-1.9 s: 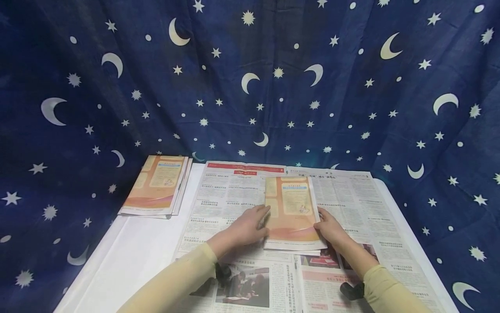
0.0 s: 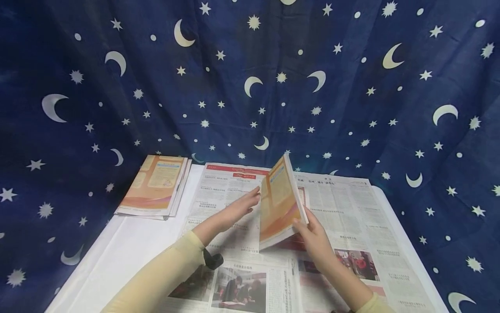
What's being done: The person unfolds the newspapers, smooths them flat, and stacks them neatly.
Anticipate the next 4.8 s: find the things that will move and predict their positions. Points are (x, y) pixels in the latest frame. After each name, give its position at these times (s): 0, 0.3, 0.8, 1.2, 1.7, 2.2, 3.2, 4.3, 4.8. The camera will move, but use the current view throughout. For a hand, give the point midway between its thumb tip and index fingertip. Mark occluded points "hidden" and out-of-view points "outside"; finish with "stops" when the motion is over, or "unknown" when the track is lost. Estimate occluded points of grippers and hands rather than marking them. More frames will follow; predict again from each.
newspaper with orange back page: (283, 207) (267, 211) (259, 213) (258, 213) (260, 215) (268, 220) (274, 232) stops
left hand: (262, 192) (247, 179) (222, 190) (213, 198) (213, 205) (219, 209) (222, 221) (224, 217) (228, 227)
right hand: (296, 212) (260, 205) (259, 210) (320, 209) (321, 214) (319, 221) (327, 233) stops

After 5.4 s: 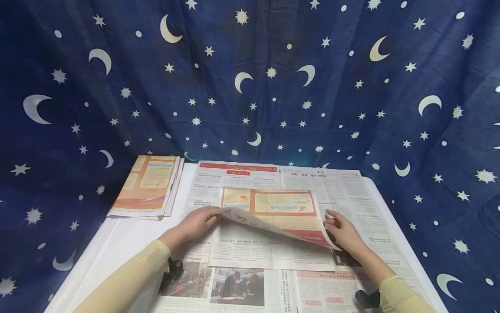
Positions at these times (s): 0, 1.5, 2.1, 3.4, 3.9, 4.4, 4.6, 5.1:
newspaper with orange back page: (271, 224) (269, 212) (272, 229) (275, 231) (281, 236) stops
left hand: (225, 215) (224, 182) (223, 177) (241, 192) (277, 224) (282, 229) unknown
right hand: (329, 219) (322, 186) (324, 185) (325, 214) (325, 211) (326, 212) (327, 215) (327, 217)

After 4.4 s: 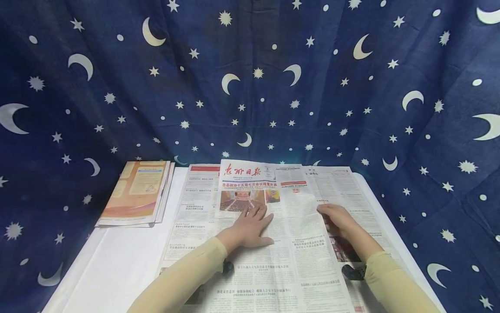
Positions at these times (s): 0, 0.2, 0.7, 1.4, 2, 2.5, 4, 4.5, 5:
newspaper with orange back page: (273, 239) (273, 239) (275, 240) (274, 241) (269, 239) (271, 234) (262, 235) (258, 230) (268, 228)
right hand: (318, 209) (319, 213) (319, 215) (301, 205) (280, 202) (275, 207) (320, 215) (351, 212) (380, 211)

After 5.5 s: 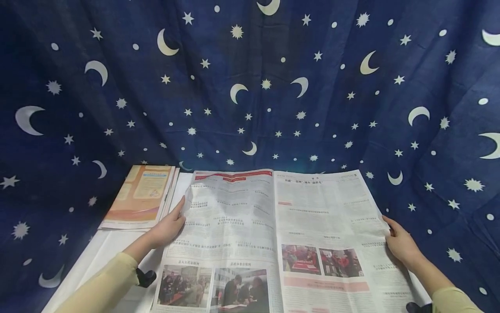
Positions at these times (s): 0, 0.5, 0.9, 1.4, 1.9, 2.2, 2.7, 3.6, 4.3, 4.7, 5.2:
newspaper with orange back page: (277, 239) (278, 241) (279, 240) (279, 239) (278, 240) (279, 240) (293, 248) stops
newspaper with orange back page: (137, 197) (137, 197) (137, 197) (137, 197) (137, 197) (137, 197) (137, 197) (137, 197) (142, 194) (146, 194) (148, 186)
left hand: (185, 205) (181, 209) (179, 210) (179, 211) (180, 212) (179, 212) (210, 225) (183, 207) (124, 212) (116, 207) (120, 196)
right hand: (392, 226) (392, 231) (394, 235) (395, 235) (394, 236) (393, 237) (348, 231) (303, 242) (249, 232) (227, 234) (238, 229)

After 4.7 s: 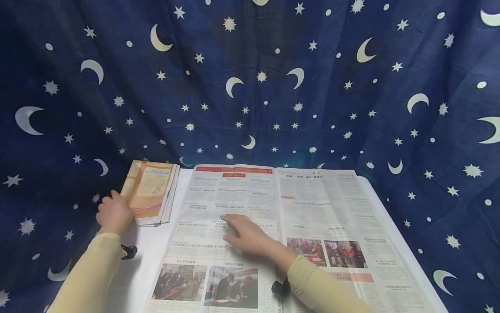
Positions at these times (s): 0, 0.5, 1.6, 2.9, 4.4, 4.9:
newspaper with orange back page: (145, 190) (146, 182) (256, 199) (273, 211) (269, 212) (265, 206)
left hand: (118, 203) (120, 193) (234, 208) (262, 230) (261, 221) (251, 189)
right hand: (223, 227) (234, 223) (282, 201) (300, 210) (286, 230) (273, 213)

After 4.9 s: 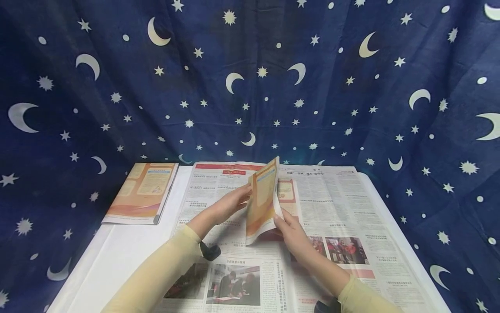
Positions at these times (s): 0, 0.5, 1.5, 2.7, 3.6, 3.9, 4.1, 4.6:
newspaper with orange back page: (267, 203) (249, 206) (248, 210) (260, 223) (262, 232) stops
left hand: (252, 187) (233, 178) (203, 198) (212, 212) (211, 218) (209, 218) (210, 219) (216, 234)
right hand: (275, 211) (234, 212) (312, 204) (313, 220) (315, 227) stops

